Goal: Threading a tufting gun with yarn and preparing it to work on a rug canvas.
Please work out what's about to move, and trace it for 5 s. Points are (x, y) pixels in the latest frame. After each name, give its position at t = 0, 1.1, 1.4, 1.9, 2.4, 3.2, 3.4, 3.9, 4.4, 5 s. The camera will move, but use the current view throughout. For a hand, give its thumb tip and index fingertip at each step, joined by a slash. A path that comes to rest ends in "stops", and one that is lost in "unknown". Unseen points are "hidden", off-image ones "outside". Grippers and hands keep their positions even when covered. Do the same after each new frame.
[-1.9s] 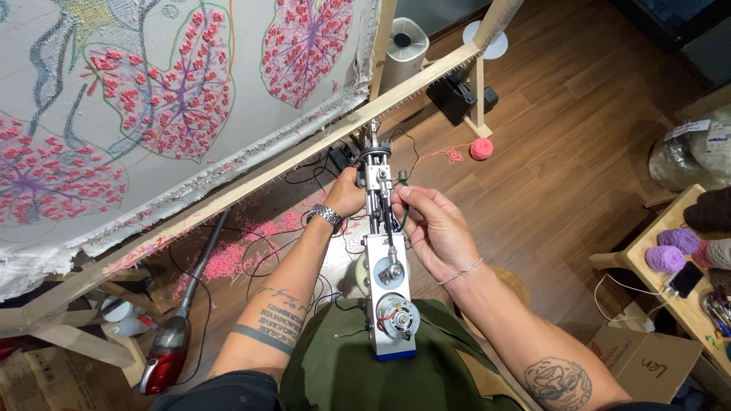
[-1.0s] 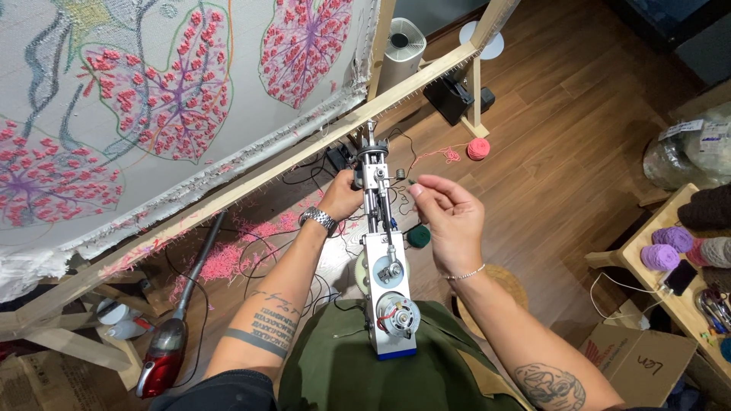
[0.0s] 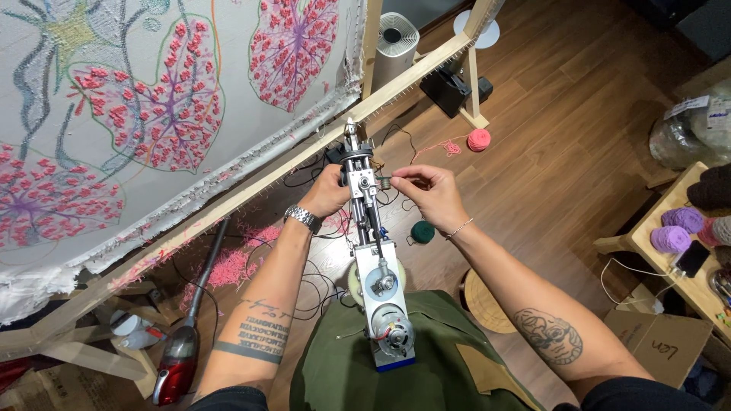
right hand: (397, 184)/(395, 175) (387, 184)/(383, 175) (386, 178)/(389, 183) (388, 188)/(380, 173) (387, 179)/(390, 186) (390, 185)/(384, 175) (390, 182)/(386, 174) (391, 179)/(397, 189) (391, 182)/(390, 193) (381, 197)/(373, 175)

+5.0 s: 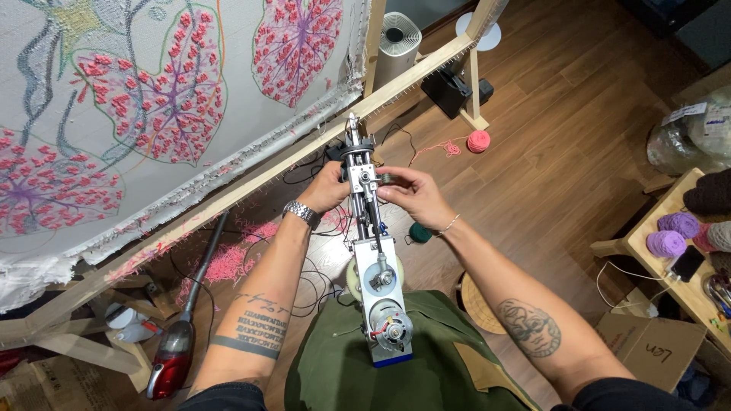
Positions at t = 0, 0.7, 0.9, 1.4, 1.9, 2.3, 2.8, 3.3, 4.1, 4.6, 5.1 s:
silver tufting gun: (375, 250) (370, 248) (372, 248) (373, 247) (373, 247) (374, 249) (380, 253) (395, 265) (330, 229) (340, 192) (353, 186)
dark green yarn strand: (385, 188) (388, 193) (386, 199) (385, 197) (382, 175) (384, 203) (423, 124) (425, 195) (333, 159) hidden hidden
wire yarn threader with pink tassel: hidden hidden hidden hidden hidden hidden hidden hidden hidden (363, 51) (328, 97)
left hand: (366, 182)/(372, 176) (364, 180)/(375, 168) (365, 178)/(376, 169) (366, 179)/(376, 170) (365, 177)/(375, 170) (366, 181)/(374, 179) (381, 184)/(391, 173) (408, 188)/(407, 138) (321, 156)/(327, 140) (308, 137)/(310, 122) (324, 127)/(324, 112)
right hand: (382, 193)/(375, 171) (399, 186)/(392, 176) (393, 207)/(388, 185) (390, 202)/(402, 187) (384, 185)/(392, 160) (384, 186)/(373, 168) (457, 44)/(455, 25) (413, 144)/(401, 143) (368, 91)/(365, 92) (356, 51)/(357, 49) (352, 63)/(350, 63)

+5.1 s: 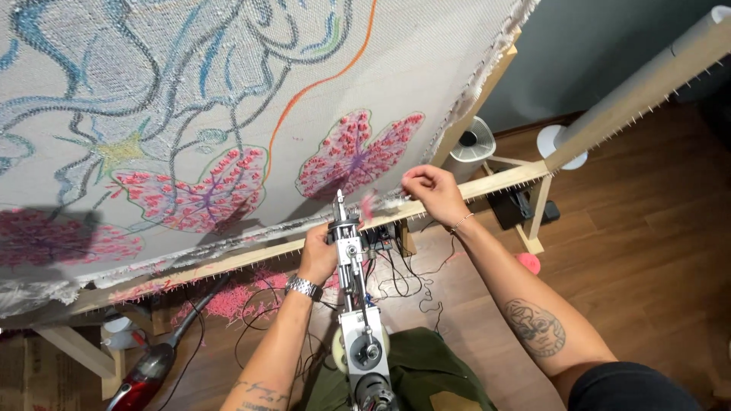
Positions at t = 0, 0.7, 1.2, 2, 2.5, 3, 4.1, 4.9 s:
silver tufting gun: (359, 313) (321, 344) (306, 350) (304, 353) (303, 352) (309, 349) (316, 351) (317, 346)
dark green yarn strand: hidden (335, 278) (326, 280) (318, 283) (316, 285) (334, 268) stops
wire yarn threader with pink tassel: (370, 205) (354, 281) (363, 310) (354, 320) (357, 328) (354, 317) (281, 214) (258, 252)
left hand: (353, 237)/(359, 222) (329, 259)/(334, 254) (316, 264)/(322, 258) (313, 264)/(316, 253) (312, 265)/(314, 254) (318, 263)/(323, 247) (324, 263)/(328, 255) (319, 258)/(326, 251)
right hand: (406, 181)/(405, 180) (337, 263)/(336, 252) (333, 270)/(331, 265) (328, 280)/(329, 272) (327, 289)/(325, 269) (339, 264)/(341, 259) (312, 256)/(282, 235) (287, 268)/(273, 258)

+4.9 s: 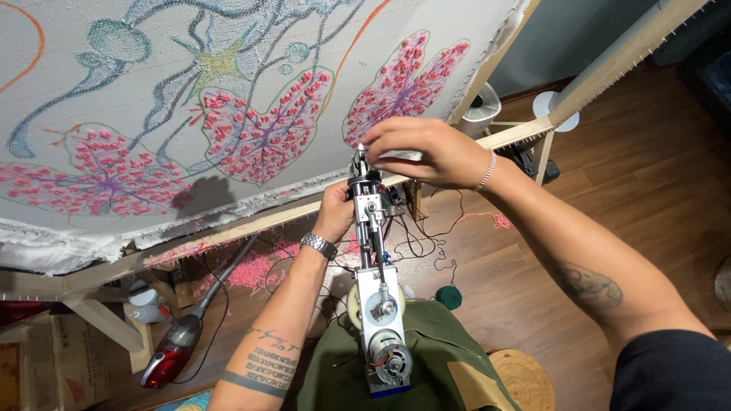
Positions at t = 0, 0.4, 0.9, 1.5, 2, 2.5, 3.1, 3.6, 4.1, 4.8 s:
dark green yarn strand: (388, 199) (387, 191) (396, 189) (395, 191) (384, 179) (382, 183) (377, 178) (376, 171) (376, 166) (396, 156)
wire yarn threader with pink tassel: (356, 153) (342, 166) (344, 164) (345, 164) (333, 164) (334, 163) (357, 164) (372, 145) (376, 150) (448, 180)
right hand: (382, 168)/(372, 157) (407, 179)/(402, 169) (414, 176)/(409, 183) (409, 193)/(410, 198) (389, 169)/(384, 160) (379, 165)/(382, 156) (372, 162)/(360, 165) (371, 157)/(368, 140) (384, 151)/(368, 151) (436, 162)/(439, 159)

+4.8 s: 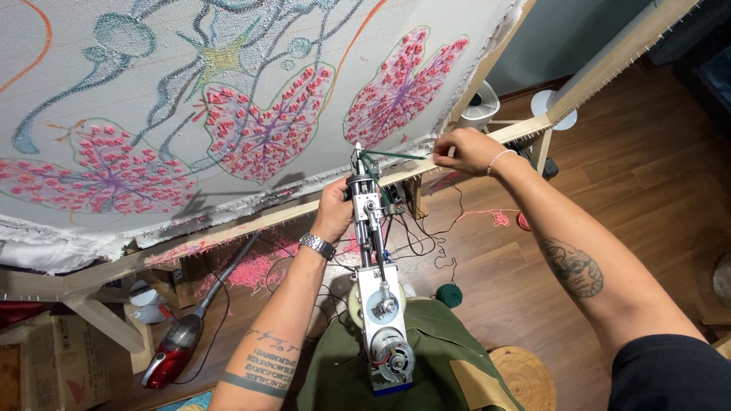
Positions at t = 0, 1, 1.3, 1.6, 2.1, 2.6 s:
silver tufting gun: (378, 274) (380, 274) (380, 271) (380, 261) (388, 233) (400, 223)
dark green yarn strand: (394, 155) (389, 185) (395, 191) (424, 184) (359, 145) (369, 139)
wire yarn threader with pink tassel: (447, 178) (449, 217) (446, 205) (493, 188) (475, 90) hidden
left hand: (373, 194)/(376, 188) (381, 198)/(385, 190) (380, 194)/(382, 187) (376, 187)/(377, 185) (368, 163)/(367, 146) (375, 157)/(377, 147)
right hand: (434, 160)/(437, 158) (397, 194)/(400, 195) (412, 197)/(414, 197) (474, 186)/(473, 178) (478, 75)/(476, 79) (461, 62)/(458, 62)

